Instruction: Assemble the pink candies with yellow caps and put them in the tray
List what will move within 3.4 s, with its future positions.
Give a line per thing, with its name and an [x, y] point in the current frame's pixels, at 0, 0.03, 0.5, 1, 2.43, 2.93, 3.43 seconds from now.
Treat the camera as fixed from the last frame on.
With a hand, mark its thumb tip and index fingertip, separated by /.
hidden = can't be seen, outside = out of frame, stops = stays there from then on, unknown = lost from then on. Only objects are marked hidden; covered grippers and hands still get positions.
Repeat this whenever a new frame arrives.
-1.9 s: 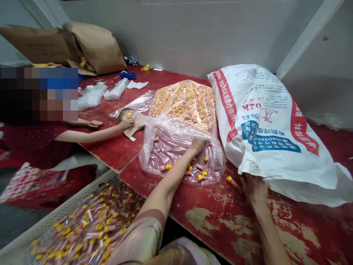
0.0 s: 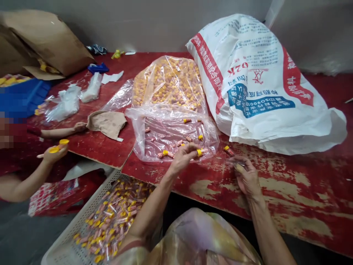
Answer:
pink candy with yellow cap: [202, 152] [206, 157] [221, 168] [218, 159] [222, 159] stops
clear plastic tube: [236, 162] [235, 163] [228, 172] hidden [228, 162] stops
left hand: [199, 150]/[200, 149] [203, 155]/[203, 154] [214, 168]/[219, 170] [201, 144]/[202, 147] [196, 167]/[196, 164] [203, 170]/[203, 165] [202, 166]/[199, 162]
right hand: [236, 165]/[237, 160] [235, 165]/[236, 160] [223, 174]/[221, 166] [221, 166]/[218, 158] unknown

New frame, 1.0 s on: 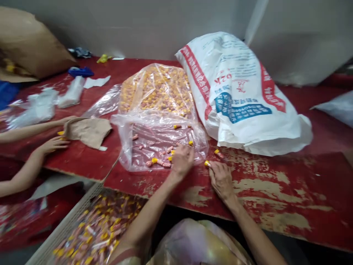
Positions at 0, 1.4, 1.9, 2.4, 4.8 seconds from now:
pink candy with yellow cap: hidden [185, 171] [191, 172] [190, 169] [208, 168]
left hand: [191, 150]/[192, 153] [187, 173]/[186, 171] [194, 176]/[193, 170] [192, 172]/[189, 169] [180, 136]/[178, 132]

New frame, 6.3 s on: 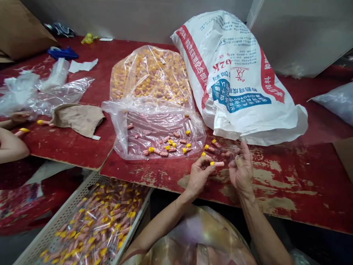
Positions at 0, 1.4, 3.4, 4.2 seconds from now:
pink candy with yellow cap: [217, 163] [214, 162] [205, 156] [205, 156]
pink candy with yellow cap: hidden hidden [197, 151] [212, 166]
left hand: [217, 166]/[212, 162] [210, 164]/[216, 160] [197, 154]/[194, 150] [209, 166]/[213, 163]
right hand: [236, 156]/[241, 143] [214, 167]/[213, 161] [254, 137]/[257, 136] [213, 171]/[210, 163]

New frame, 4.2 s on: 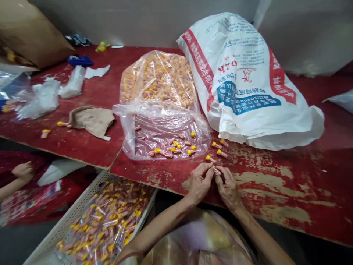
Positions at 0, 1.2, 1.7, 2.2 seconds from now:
pink candy with yellow cap: [216, 169] [206, 164] stops
pink candy with yellow cap: hidden [178, 128] [206, 145] [224, 165]
left hand: [213, 168]/[218, 166] [181, 127]/[176, 125] [204, 144]/[200, 141] [221, 164]/[224, 159]

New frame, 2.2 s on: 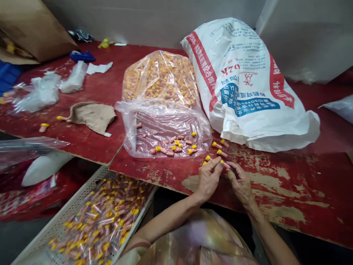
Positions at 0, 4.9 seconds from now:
left hand: [222, 163]/[225, 159] [127, 38]/[125, 41]

